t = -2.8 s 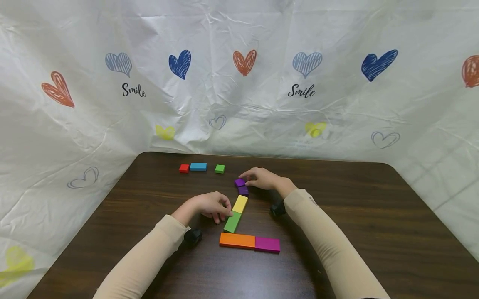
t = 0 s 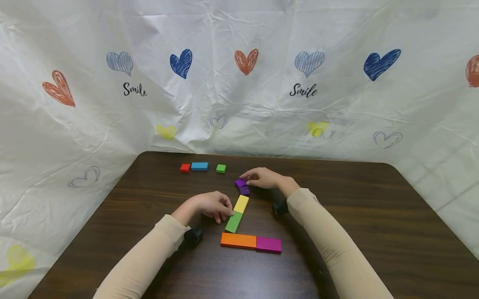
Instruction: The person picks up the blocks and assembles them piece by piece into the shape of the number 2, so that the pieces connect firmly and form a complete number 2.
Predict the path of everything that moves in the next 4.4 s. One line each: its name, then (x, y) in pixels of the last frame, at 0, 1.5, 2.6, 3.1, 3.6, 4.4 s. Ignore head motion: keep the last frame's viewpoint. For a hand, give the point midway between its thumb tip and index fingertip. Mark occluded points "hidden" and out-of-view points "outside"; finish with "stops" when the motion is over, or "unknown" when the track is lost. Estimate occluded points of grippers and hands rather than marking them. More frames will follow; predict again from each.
small green square block: (221, 168) (223, 168) (226, 177) (228, 179) (230, 179) (232, 178)
left hand: (238, 214) (228, 167) (233, 177) (234, 181) (236, 180) (238, 179)

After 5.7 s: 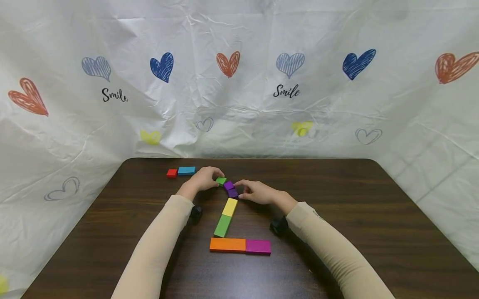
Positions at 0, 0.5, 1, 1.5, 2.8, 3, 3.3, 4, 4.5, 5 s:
blue rectangular block: (186, 171) (186, 171) (186, 171) (186, 171) (186, 171) (186, 171) (186, 171) (186, 170) (188, 170) (197, 174)
left hand: (227, 182) (227, 182) (228, 182) (228, 181) (226, 181) (224, 179) (215, 170) (190, 168) (193, 169) (200, 172)

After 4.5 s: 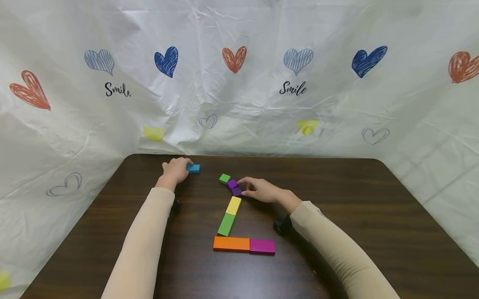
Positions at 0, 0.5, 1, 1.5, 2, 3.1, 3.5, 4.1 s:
blue rectangular block: (192, 168) (200, 172) (207, 173) (209, 175) stops
left hand: (196, 166) (203, 169) (210, 172) (213, 174) stops

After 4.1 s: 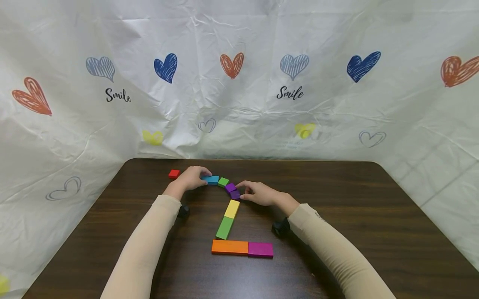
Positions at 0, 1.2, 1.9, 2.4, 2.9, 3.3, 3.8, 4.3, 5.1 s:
left hand: (215, 179) (215, 180) (214, 179) (197, 164) (180, 171) (178, 174) (179, 174) (183, 175) (187, 177)

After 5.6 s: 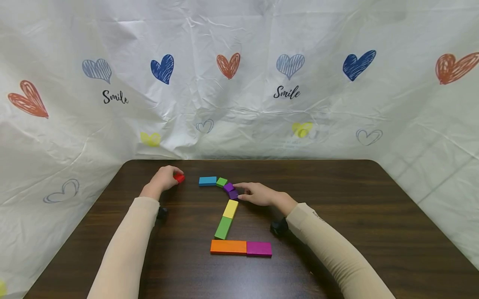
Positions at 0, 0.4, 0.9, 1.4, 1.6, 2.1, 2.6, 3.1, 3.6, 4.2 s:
red square block: (180, 178) (182, 179) (187, 180) (191, 181) stops
left hand: (185, 178) (187, 178) (193, 180) (197, 181) stops

